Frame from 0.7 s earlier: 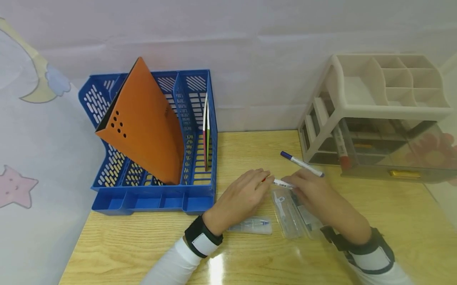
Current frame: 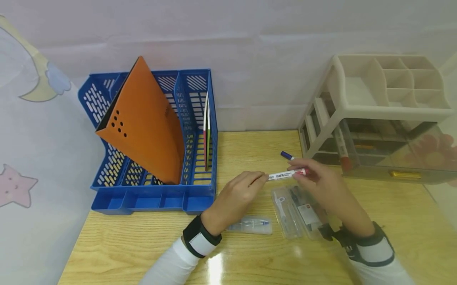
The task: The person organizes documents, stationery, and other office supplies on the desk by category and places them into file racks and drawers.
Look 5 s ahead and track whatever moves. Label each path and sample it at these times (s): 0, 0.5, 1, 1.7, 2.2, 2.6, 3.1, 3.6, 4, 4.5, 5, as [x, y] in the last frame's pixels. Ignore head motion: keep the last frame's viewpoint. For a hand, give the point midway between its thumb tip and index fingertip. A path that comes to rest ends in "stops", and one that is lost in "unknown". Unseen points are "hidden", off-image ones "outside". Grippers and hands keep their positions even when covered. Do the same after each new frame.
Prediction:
red-capped white marker: [283, 175] [287, 169] [291, 169] [313, 174] [359, 168] [375, 164] [387, 159] [384, 147] [374, 142] [358, 144] [351, 144]
left hand: [270, 181] [271, 179] [278, 186] [264, 186] [258, 197] [256, 207] [254, 210] stops
right hand: [296, 172] [291, 172] [296, 166] [318, 170] [365, 163] [384, 152] [387, 147] [382, 136] [373, 133] [360, 137] [356, 136]

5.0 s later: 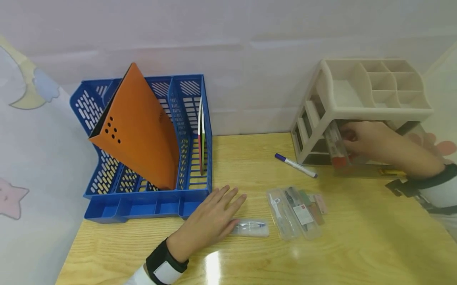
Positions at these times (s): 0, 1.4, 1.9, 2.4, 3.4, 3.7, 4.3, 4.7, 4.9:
blue-capped white marker: [296, 165] [296, 165] [296, 165] [296, 165] [285, 173] [279, 175] [283, 165] [286, 166] [290, 165]
left hand: [247, 210] [261, 197] [275, 186] [281, 185] [278, 173] [268, 173] [270, 171] [280, 177] [282, 178]
right hand: [346, 136] [308, 190] [310, 188] [314, 182] [299, 177] [293, 176] [293, 164] [284, 169] [288, 168]

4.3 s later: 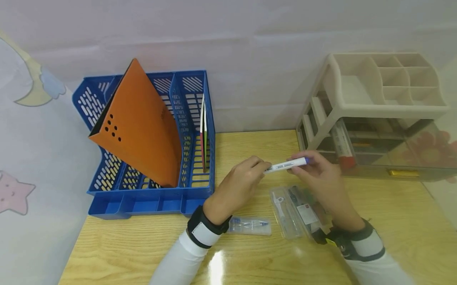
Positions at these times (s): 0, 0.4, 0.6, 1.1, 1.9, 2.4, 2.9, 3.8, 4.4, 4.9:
blue-capped white marker: [287, 165] [290, 166] [294, 165] [316, 169] [361, 166] [388, 157] [379, 146] [354, 142] stops
left hand: [274, 170] [284, 177] [286, 178] [284, 180] [261, 195] [258, 204] [258, 210] [257, 209] [252, 208] [250, 208]
right hand: [297, 163] [288, 168] [292, 168] [317, 170] [373, 160] [393, 148] [382, 137] [363, 139] [399, 144] [434, 169]

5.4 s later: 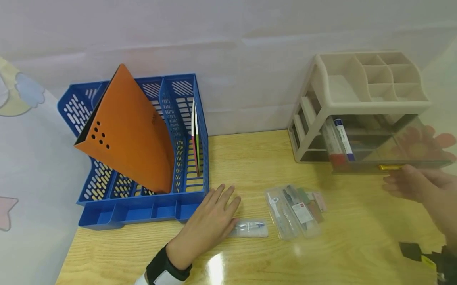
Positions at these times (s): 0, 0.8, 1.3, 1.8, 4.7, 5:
translucent top drawer with gold handle: [382, 147] [383, 143] [374, 133] [367, 125] stops
translucent middle drawer with gold handle: hidden hidden hidden [347, 144] hidden [364, 161]
right hand: [405, 173] [405, 157] unknown

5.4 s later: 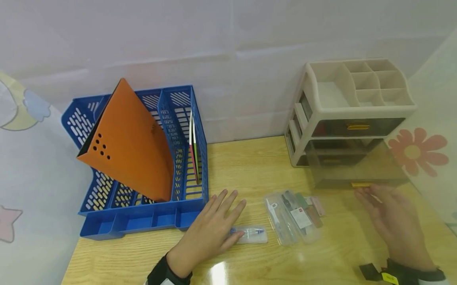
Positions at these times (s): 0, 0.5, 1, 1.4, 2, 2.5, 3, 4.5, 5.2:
pink eraser: [318, 206] [318, 206] [318, 206] [316, 202] [312, 199] [308, 197] [335, 161] [324, 167] [325, 167]
left hand: [249, 219] [253, 226] [257, 228] [257, 225] [256, 224] [256, 222] [254, 226] [249, 223] [247, 228]
right hand: [380, 189] [338, 205] [318, 203] [319, 201] [314, 213] [312, 195] [338, 160] [324, 159] [303, 205]

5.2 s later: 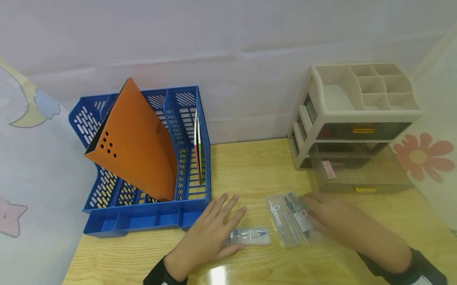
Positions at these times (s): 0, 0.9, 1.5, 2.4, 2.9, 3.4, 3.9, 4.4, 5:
left hand: [250, 229] [249, 236] [269, 234] [282, 236] [283, 235] [267, 234] [260, 232] [255, 229] [262, 228]
right hand: [307, 208] [318, 208] [313, 211] [322, 219] [350, 177] [347, 167] [348, 167] [343, 167] [317, 197]

